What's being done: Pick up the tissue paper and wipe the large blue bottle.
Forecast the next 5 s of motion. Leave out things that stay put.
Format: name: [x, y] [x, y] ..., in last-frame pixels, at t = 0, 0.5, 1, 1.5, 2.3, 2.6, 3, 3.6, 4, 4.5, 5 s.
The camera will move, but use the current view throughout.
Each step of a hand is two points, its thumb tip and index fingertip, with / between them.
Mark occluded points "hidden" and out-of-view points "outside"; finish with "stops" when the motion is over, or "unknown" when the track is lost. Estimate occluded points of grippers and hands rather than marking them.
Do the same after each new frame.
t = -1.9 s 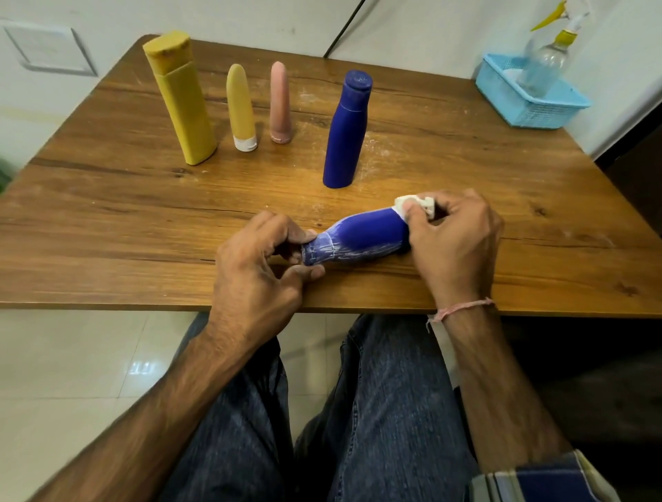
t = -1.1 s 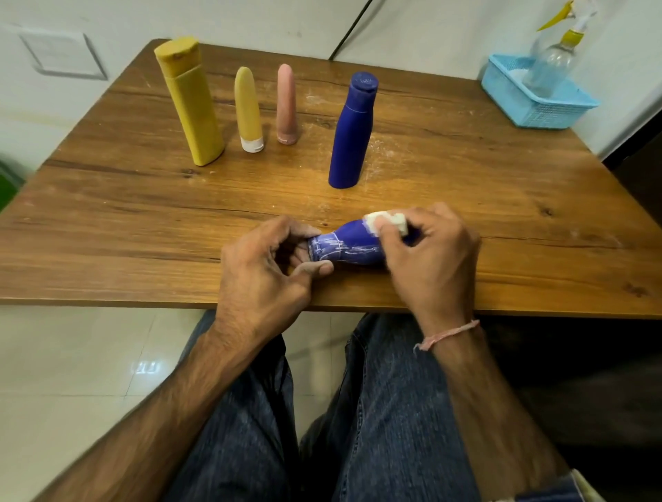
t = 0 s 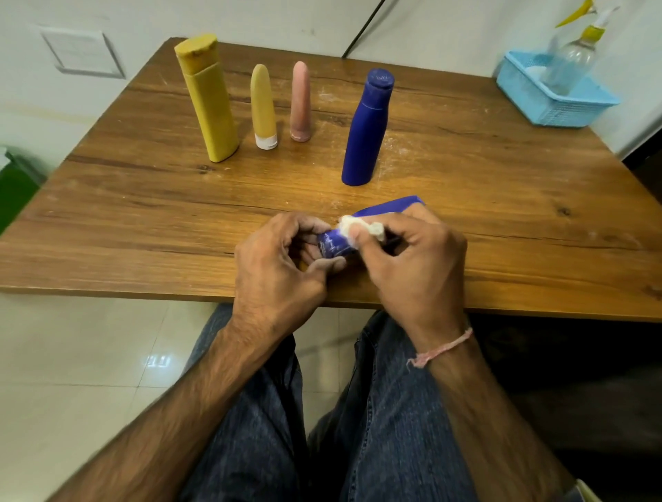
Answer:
large blue bottle: [374, 215] [382, 219] [381, 222] [379, 224] [373, 228] [384, 219] [373, 218] [362, 210] [363, 211] [380, 201] [364, 216]
white tissue paper: [360, 228] [358, 229] [360, 237] [427, 217] [392, 226] [370, 235] [425, 197] [401, 191] [391, 201] [356, 219] [383, 217]
left hand: [339, 257]/[323, 230] [335, 249]/[331, 230] [343, 245]/[330, 227] [346, 243]/[330, 228] [345, 254]/[332, 233] [347, 245]/[334, 230] [340, 232]/[327, 239] [343, 239]/[326, 208] [344, 250]/[325, 229] [345, 249]/[331, 231] [349, 251]/[330, 242]
right hand: [358, 222]/[368, 233] [346, 229]/[349, 229] [362, 230]/[362, 225] [423, 209]/[424, 207] [402, 213]/[403, 211] [368, 227]/[366, 221] [423, 194]/[426, 187] [403, 184]/[404, 170] [388, 190]/[386, 186] [349, 218]/[346, 212] [383, 210]/[377, 202]

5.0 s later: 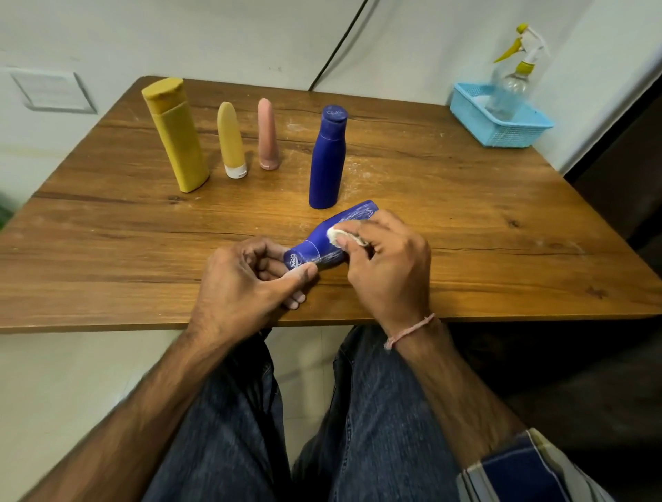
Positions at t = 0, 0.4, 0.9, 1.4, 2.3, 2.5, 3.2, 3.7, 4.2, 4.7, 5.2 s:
white tissue paper: [344, 237] [382, 212] [378, 202] [347, 213] [334, 245] [378, 211] [324, 257] [333, 250] [324, 261] [367, 212] [390, 208]
left hand: [314, 271]/[297, 263] [315, 271]/[300, 266] [313, 269]/[294, 269] [313, 267]/[294, 271] [314, 262]/[294, 276] [319, 261]/[296, 279] [318, 264]/[297, 278] [323, 267]/[301, 276] [314, 266]/[297, 282] [304, 256]/[298, 238] [310, 266]/[291, 239]
right hand: [344, 231]/[338, 223] [380, 205]/[382, 198] [370, 200]/[371, 190] [341, 209]/[338, 201] [338, 238]/[334, 229] [370, 209]/[371, 201] [320, 253]/[316, 249] [328, 242]/[325, 234] [321, 253]/[315, 245] [363, 210]/[361, 199] [386, 202]/[383, 197]

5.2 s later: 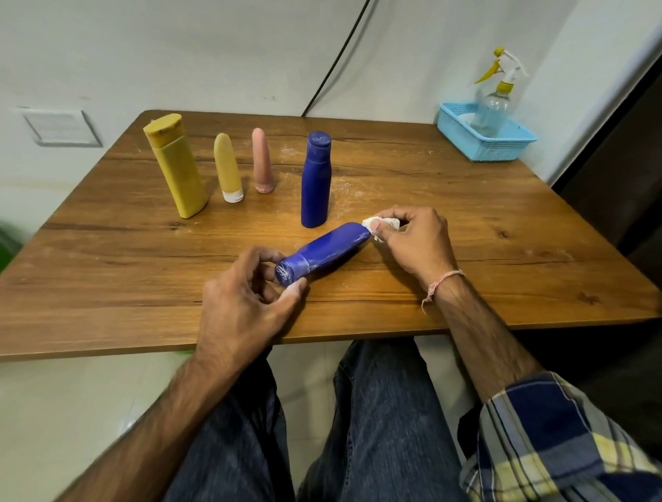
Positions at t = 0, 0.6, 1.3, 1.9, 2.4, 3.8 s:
large blue bottle: [327, 252] [328, 253] [316, 263] [301, 266] [320, 254] [363, 214]
white tissue paper: [381, 226] [370, 220] [328, 240] [316, 248] [345, 254] [385, 243]
left hand: [305, 285]/[285, 259] [306, 281]/[287, 278] [306, 283]/[287, 275] [311, 278]/[290, 250] [339, 261]/[321, 231] [390, 170]/[360, 161]
right hand: [377, 220]/[374, 215] [362, 217]/[360, 209] [314, 241]/[310, 236] [312, 247]/[307, 240] [342, 244]/[335, 238] [362, 240]/[372, 209]

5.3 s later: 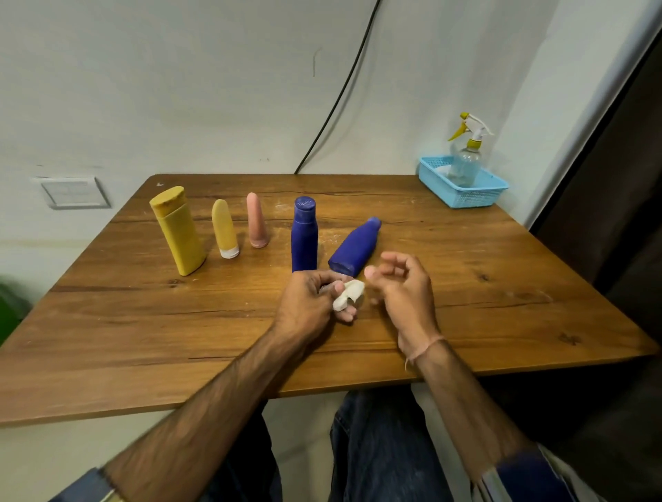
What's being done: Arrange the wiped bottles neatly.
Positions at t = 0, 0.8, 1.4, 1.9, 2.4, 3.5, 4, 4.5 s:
large blue bottle: [355, 248] [342, 219] [334, 226] stops
white tissue paper: [349, 295] [320, 289] [317, 287] [319, 316] [335, 306] hidden hidden [386, 278]
left hand: [342, 282]/[351, 287] [322, 279]/[323, 283] [284, 267]/[332, 278] [283, 267]/[357, 296] [255, 277]/[344, 273] unknown
right hand: [365, 257]/[382, 249] [331, 239]/[348, 224] [327, 271]/[336, 251] [332, 311]/[309, 290] [354, 318]/[338, 296] unknown

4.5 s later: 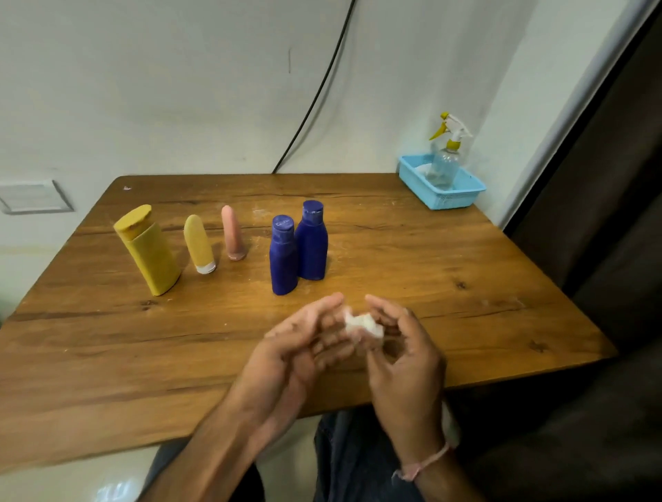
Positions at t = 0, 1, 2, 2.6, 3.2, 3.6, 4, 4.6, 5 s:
large blue bottle: [312, 242] [312, 242] [312, 242] [312, 242] [320, 229] [342, 172] [326, 158] [320, 156] [319, 158]
small blue bottle: [283, 256] [283, 256] [283, 256] [283, 256] [279, 243] [309, 178] [307, 158] stops
white tissue paper: [363, 326] [458, 197] hidden hidden hidden hidden hidden hidden hidden
left hand: [314, 310]/[341, 304] [409, 266]/[405, 263] [402, 249]/[401, 247] [331, 320]/[328, 322] [298, 266]/[274, 245] [314, 198]/[302, 182] [309, 180]/[302, 164] [316, 179]/[301, 162] [319, 187]/[286, 167]
right hand: [330, 346]/[325, 336] [455, 202]/[458, 199] [420, 186]/[424, 177] [319, 273]/[330, 245] [310, 256]/[324, 238] [333, 192]/[344, 183] [321, 178]/[330, 170] [315, 180]/[323, 169] [312, 186]/[328, 168]

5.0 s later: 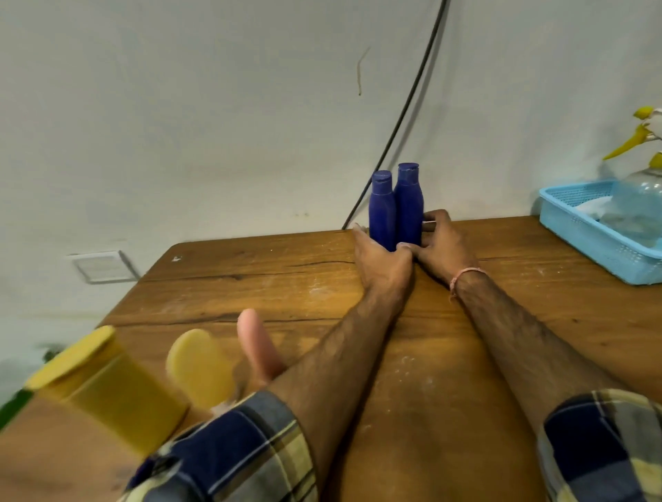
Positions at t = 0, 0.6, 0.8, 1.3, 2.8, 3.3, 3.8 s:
tall yellow bottle: [112, 393] [112, 393] [112, 393] [125, 385] [359, 206] stops
yellow tube with white cap: [202, 371] [202, 371] [202, 371] [202, 371] [202, 371] [202, 371] [234, 311]
pink tube: [261, 349] [261, 349] [261, 349] [261, 349] [344, 240] [338, 233] [338, 233]
left hand: [409, 250]/[360, 222] outside/[336, 486] outside [137, 426]/[122, 410] [342, 240]/[349, 230] unknown
right hand: [398, 246]/[422, 217] [371, 350]/[392, 306] [363, 367]/[380, 329] [371, 345]/[388, 317] [343, 258]/[356, 238] [336, 252]/[349, 245] [338, 259]/[353, 248]

